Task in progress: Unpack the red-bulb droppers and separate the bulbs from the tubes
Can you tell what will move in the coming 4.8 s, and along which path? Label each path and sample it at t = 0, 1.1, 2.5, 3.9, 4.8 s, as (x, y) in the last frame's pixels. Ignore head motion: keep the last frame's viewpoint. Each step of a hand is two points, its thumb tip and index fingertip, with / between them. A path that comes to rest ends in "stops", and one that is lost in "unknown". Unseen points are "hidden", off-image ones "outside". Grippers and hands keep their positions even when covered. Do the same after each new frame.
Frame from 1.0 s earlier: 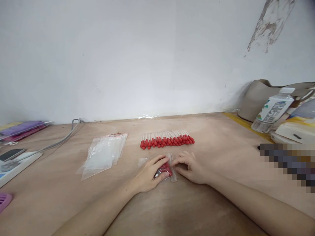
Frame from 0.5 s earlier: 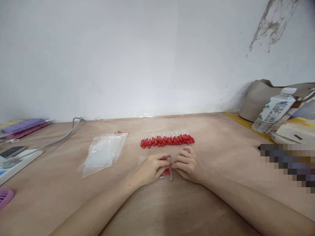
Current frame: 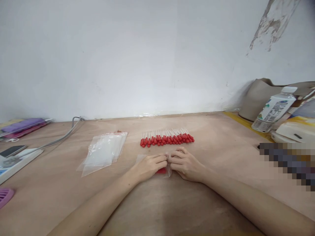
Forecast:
small bunch of red-bulb droppers: (161, 170) (159, 164) (156, 162) (157, 162) (169, 160)
left hand: (164, 164)/(164, 167) (157, 171)/(159, 156) (156, 171)/(160, 159) (157, 173)/(160, 159) (155, 180)/(161, 161)
right hand: (173, 165)/(172, 169) (165, 175)/(163, 164) (173, 133)/(168, 130) (175, 157)/(175, 157) (172, 161)/(171, 159)

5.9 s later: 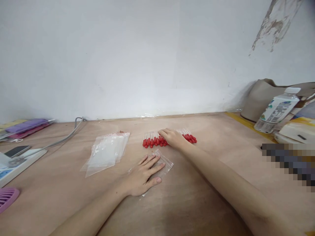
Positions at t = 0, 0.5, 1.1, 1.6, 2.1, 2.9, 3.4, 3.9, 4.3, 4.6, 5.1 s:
clear zip bag: (157, 170) (157, 169) (153, 172) (116, 147) (108, 150) (105, 153) stops
red dropper bulb: hidden hidden hidden hidden hidden (145, 139) (155, 161) (159, 161) stops
clear glass dropper tube: hidden hidden hidden hidden hidden (153, 134) (165, 163) stops
left hand: (160, 181)/(165, 164) (160, 181)/(165, 164) (151, 158)/(148, 154) (113, 140)/(109, 138) (105, 142)/(107, 140) (146, 141)/(144, 142) (151, 163)/(153, 161) (161, 165)/(165, 157) stops
right hand: (163, 136)/(158, 135) (170, 143)/(167, 140) (173, 181)/(165, 169) (175, 173)/(170, 165) (175, 174)/(171, 167) (176, 171)/(171, 166) (169, 166)/(164, 155) (169, 163)/(165, 162) (167, 165)/(161, 157) stops

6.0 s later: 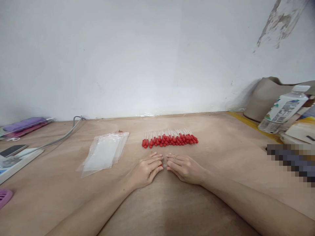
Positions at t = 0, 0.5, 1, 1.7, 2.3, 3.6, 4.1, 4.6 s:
red dropper bulb: (161, 166) (161, 167) (159, 168) (132, 148) hidden hidden (132, 152) (132, 152)
red dropper bulb: hidden hidden hidden hidden hidden (157, 160) (161, 164) (162, 165)
clear glass dropper tube: (166, 166) (166, 167) (166, 168) (177, 151) hidden hidden hidden hidden
left hand: (162, 168)/(166, 165) (161, 169)/(165, 165) (160, 171)/(165, 169) (133, 149)/(134, 144) (157, 144)/(153, 143) (153, 162)/(153, 161) (163, 167)/(166, 161) (163, 166)/(167, 161)
right hand: (169, 168)/(167, 167) (172, 169)/(168, 166) (176, 171)/(168, 167) (180, 152)/(179, 156) (171, 165)/(174, 160) (174, 164)/(168, 153) (172, 166)/(167, 158) (171, 167)/(165, 160)

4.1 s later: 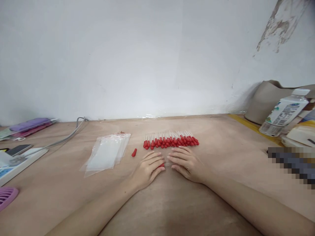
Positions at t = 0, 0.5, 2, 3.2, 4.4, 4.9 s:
red dropper bulb: (162, 165) (163, 166) (162, 171) (126, 149) (131, 152) (131, 152)
red dropper bulb: hidden hidden hidden hidden (158, 140) (154, 150)
clear glass dropper tube: (169, 165) (168, 165) (169, 171) (180, 152) hidden hidden
left hand: (164, 168)/(167, 162) (164, 167)/(168, 162) (162, 175)/(166, 172) (131, 149)/(130, 146) (164, 138)/(158, 141) (152, 150)/(152, 152)
right hand: (173, 167)/(168, 159) (172, 169)/(166, 161) (174, 173)/(171, 170) (187, 155)/(182, 154) (176, 158)/(177, 158) (180, 154)/(181, 141)

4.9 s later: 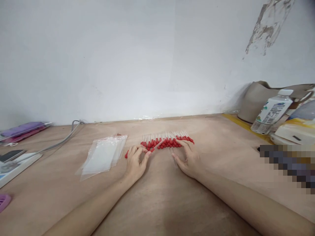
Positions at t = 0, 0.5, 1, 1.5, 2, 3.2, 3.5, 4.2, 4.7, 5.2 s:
red dropper bulb: (150, 151) (154, 167) (158, 171) (160, 173) (158, 174) (130, 156) (124, 152) stops
red dropper bulb: hidden hidden hidden hidden hidden hidden hidden (164, 139) (147, 159) (154, 166)
clear glass dropper tube: (159, 144) (165, 168) (164, 170) (165, 172) (166, 173) hidden hidden hidden hidden hidden
clear glass dropper tube: hidden hidden hidden hidden hidden hidden hidden (170, 132) (159, 149) (168, 166)
left hand: (148, 152)/(148, 153) (150, 168)/(150, 169) (161, 172)/(164, 167) (161, 175)/(165, 170) (156, 175)/(160, 173) (139, 149)/(137, 146) (174, 140)/(169, 138) (165, 139)/(163, 142) (143, 162)/(143, 161) (149, 167)/(151, 166)
right hand: (175, 154)/(176, 141) (169, 173)/(164, 162) (169, 172)/(162, 165) (169, 174)/(162, 171) (176, 173)/(170, 171) (172, 163)/(174, 158) (173, 164)/(174, 159) (171, 169)/(170, 159) (165, 170)/(165, 157) (174, 169)/(170, 152)

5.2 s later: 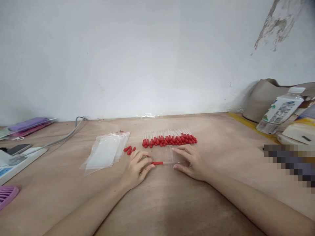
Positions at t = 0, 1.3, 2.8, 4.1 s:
red dropper bulb: (157, 163) (163, 168) (122, 142) (126, 149)
clear glass dropper tube: (170, 163) (168, 168) (176, 156) hidden
left hand: (152, 164)/(153, 163) (164, 172)/(166, 169) (123, 144)/(121, 138) (163, 138)/(160, 138)
right hand: (177, 166)/(173, 150) (171, 172)/(168, 170) (179, 155)/(176, 154) (175, 168)/(173, 155)

